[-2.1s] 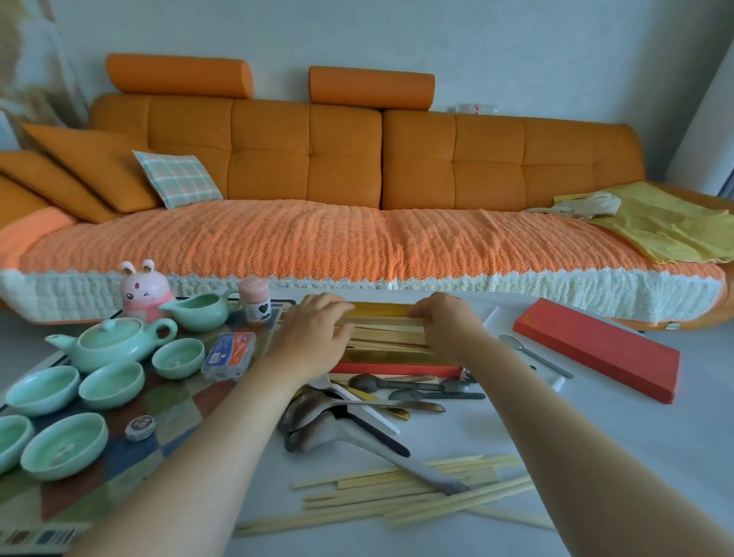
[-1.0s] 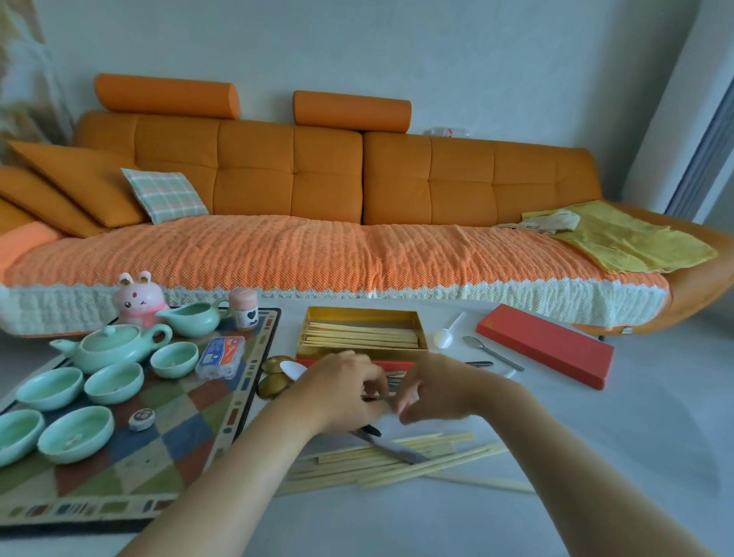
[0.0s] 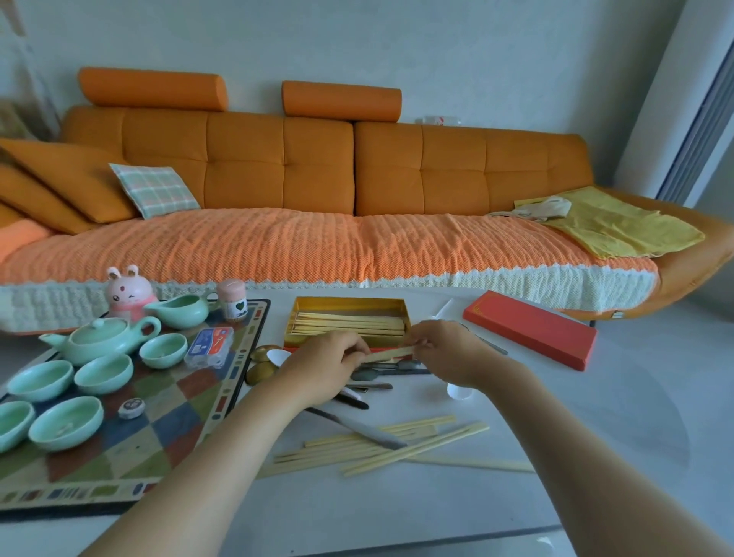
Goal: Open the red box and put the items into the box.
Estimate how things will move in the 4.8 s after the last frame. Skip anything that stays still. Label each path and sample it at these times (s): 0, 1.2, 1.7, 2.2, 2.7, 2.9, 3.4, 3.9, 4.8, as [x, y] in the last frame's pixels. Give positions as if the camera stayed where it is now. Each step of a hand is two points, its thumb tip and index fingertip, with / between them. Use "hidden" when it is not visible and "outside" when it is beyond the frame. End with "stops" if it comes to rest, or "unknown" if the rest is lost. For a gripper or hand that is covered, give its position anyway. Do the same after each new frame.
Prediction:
pair of wooden chopsticks: [381, 355] [347, 317] hidden hidden hidden hidden hidden hidden hidden
pair of wooden chopsticks: [381, 431] [381, 431] [381, 431] [387, 414] [394, 412] [390, 394] [352, 305] [337, 314] hidden
left hand: [364, 350]/[371, 356] [336, 327]/[332, 317] [374, 386]/[370, 384] [377, 411]/[377, 405] [375, 399]/[380, 400] [379, 383]/[381, 382] [320, 313]/[325, 295] [335, 324]/[328, 323] [369, 383]/[367, 386]
right hand: [423, 343]/[400, 348] [374, 316]/[357, 317] [388, 403]/[380, 403] [405, 410]/[403, 408] [398, 405]/[397, 407] [403, 386]/[403, 395] [405, 303]/[378, 301] [383, 308]/[365, 300] [388, 411]/[377, 408]

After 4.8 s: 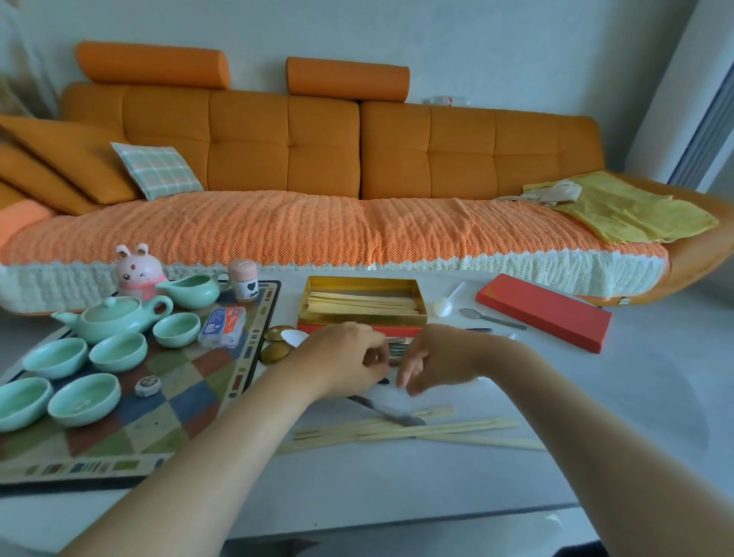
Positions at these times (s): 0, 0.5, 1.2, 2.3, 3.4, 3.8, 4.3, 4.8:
pair of wooden chopsticks: [374, 424] [398, 393] [392, 316] [359, 301] hidden hidden hidden hidden
pair of wooden chopsticks: [436, 430] [436, 430] [436, 430] [436, 430] [425, 381] [383, 316] [363, 299] [357, 302]
left hand: [388, 363]/[385, 366] [382, 390]/[389, 389] [372, 307]/[381, 310] [356, 310]/[355, 298] [416, 380]/[420, 379] [352, 310]/[351, 312] [349, 313]/[346, 300] [354, 327]/[354, 307]
right hand: [406, 391]/[395, 388] [427, 379]/[418, 378] [432, 313]/[408, 317] [376, 307]/[370, 317] [433, 386]/[436, 389] [429, 309]/[408, 311] [402, 289]/[383, 290] [375, 309]/[364, 310]

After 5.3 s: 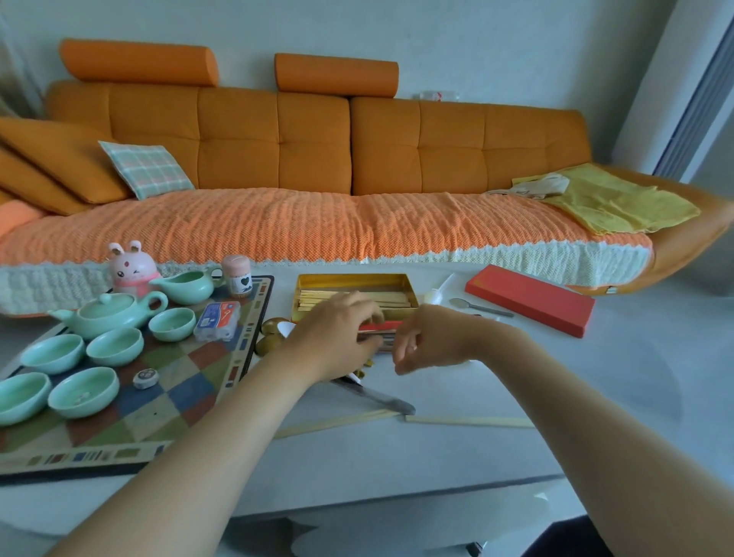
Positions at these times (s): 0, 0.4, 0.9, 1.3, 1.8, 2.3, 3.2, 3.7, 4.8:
pair of wooden chopsticks: [479, 421] [490, 419] [400, 328] [360, 289] [354, 295] [355, 298] hidden hidden hidden
pair of wooden chopsticks: [323, 424] [323, 424] [323, 424] [323, 424] [323, 424] [323, 424] [305, 422] [313, 359] [352, 295]
left hand: [383, 335]/[382, 323] [447, 416]/[431, 403] [382, 317]/[383, 322] [317, 292]/[323, 284] [341, 301]/[335, 284] [345, 303]/[340, 285] [305, 422]/[305, 416] [297, 362]/[296, 362] [336, 293]/[335, 293]
right hand: [394, 368]/[396, 366] [436, 426]/[439, 417] [431, 331]/[423, 336] [407, 281]/[390, 282] [391, 281]/[372, 284] [378, 296]/[362, 291] [348, 400]/[342, 394] [336, 342]/[340, 362] [389, 282]/[365, 282]

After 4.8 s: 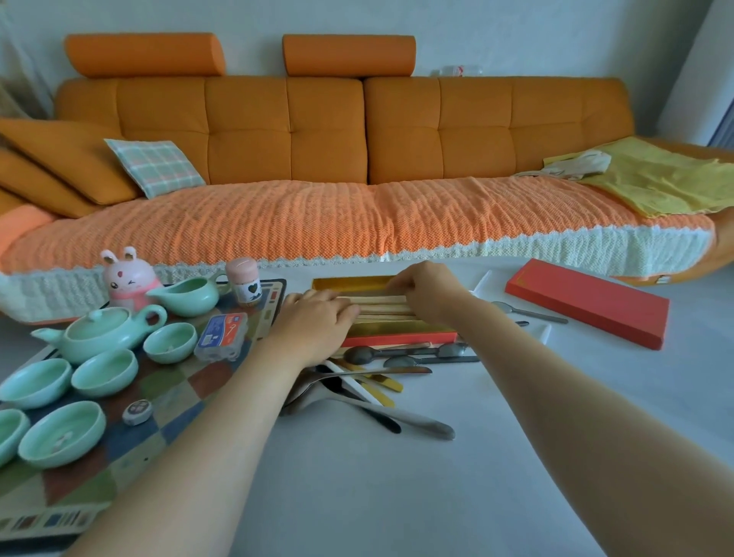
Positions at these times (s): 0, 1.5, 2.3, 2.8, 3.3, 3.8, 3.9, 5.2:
pair of wooden chopsticks: [390, 353] [378, 352] [368, 280] [369, 299] hidden hidden hidden hidden
large steel spoon: [358, 373] [358, 373] [358, 373] [358, 373] [358, 373] [340, 387] [337, 380] [359, 322]
left hand: [356, 303]/[355, 300] [351, 346]/[363, 329] [330, 286]/[340, 265] [358, 307]/[353, 291] [356, 327]/[353, 319] [323, 382]/[328, 363] [322, 377]/[327, 359] [351, 328]/[351, 295]
right hand: [418, 286]/[388, 286] [407, 346]/[403, 350] [424, 278]/[402, 279] [394, 298]/[385, 310] [386, 328]/[370, 336] [369, 378]/[360, 385] [371, 366]/[362, 375] [390, 322]/[372, 317]

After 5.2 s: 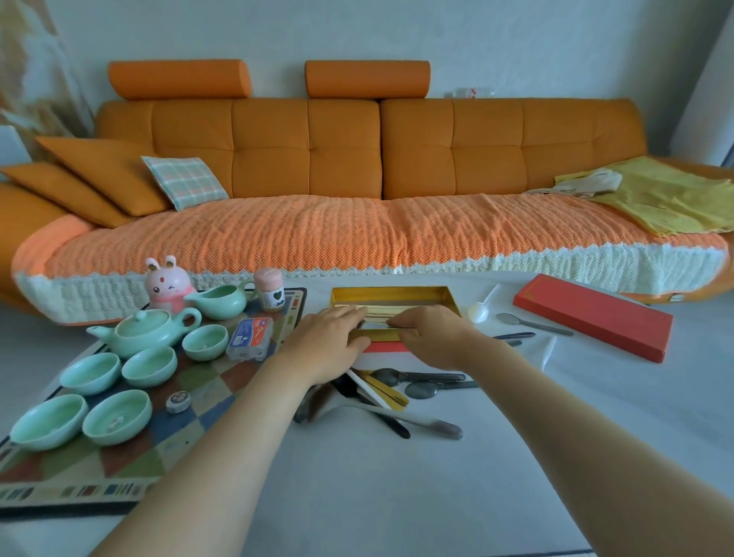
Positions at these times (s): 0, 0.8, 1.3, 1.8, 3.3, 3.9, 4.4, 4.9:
large steel spoon: hidden [363, 404] [366, 322] [377, 318] [380, 326] stops
gold spoon: [374, 382] [374, 382] [374, 382] [374, 382] [355, 376] [346, 368] [360, 349] [367, 308]
left hand: [368, 333]/[368, 303] [338, 383]/[342, 380] [341, 316]/[343, 316] [349, 314]/[351, 288] [331, 374]/[347, 367] [311, 345]/[326, 330] [325, 351]/[334, 334] [333, 307]/[336, 290]
right hand: [404, 329]/[387, 324] [369, 416]/[374, 413] [390, 316]/[375, 320] [408, 305]/[383, 305] [367, 371]/[379, 381] [373, 370]/[385, 383] [386, 349]/[392, 357] [416, 305]/[390, 307]

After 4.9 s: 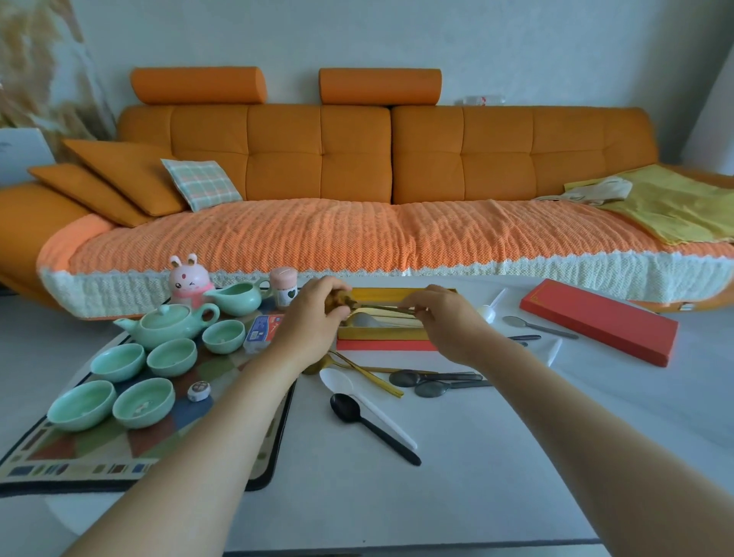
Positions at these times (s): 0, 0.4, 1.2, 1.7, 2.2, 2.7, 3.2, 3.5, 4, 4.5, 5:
gold spoon: [378, 307] [395, 307] [392, 312] [390, 314] [390, 314] hidden hidden hidden hidden hidden hidden
gold spoon: [360, 370] [360, 370] [360, 370] [347, 361] [363, 327] [392, 300] [388, 313] [390, 318] [397, 317] [397, 317] hidden
gold spoon: [365, 369] [365, 369] [365, 369] [365, 369] [365, 369] [365, 369] [365, 369] [365, 369] [368, 369] [354, 361] [388, 293]
left hand: [346, 305]/[349, 289] [369, 305]/[371, 287] [367, 320]/[370, 314] [327, 351]/[340, 336] [326, 326]/[340, 304] [370, 306]/[366, 285] [380, 317]/[372, 301] [377, 317]/[372, 294] [323, 342]/[338, 341] [323, 362]/[331, 346] [356, 305]/[356, 272]
right hand: [425, 305]/[400, 307] [444, 306]/[414, 303] [390, 328]/[376, 335] [377, 373]/[370, 368] [412, 323]/[388, 327] [432, 297]/[403, 293] [400, 311]/[399, 316] [397, 325]/[393, 313] [371, 368]/[370, 364] [381, 357]/[376, 361] [423, 296]/[403, 296]

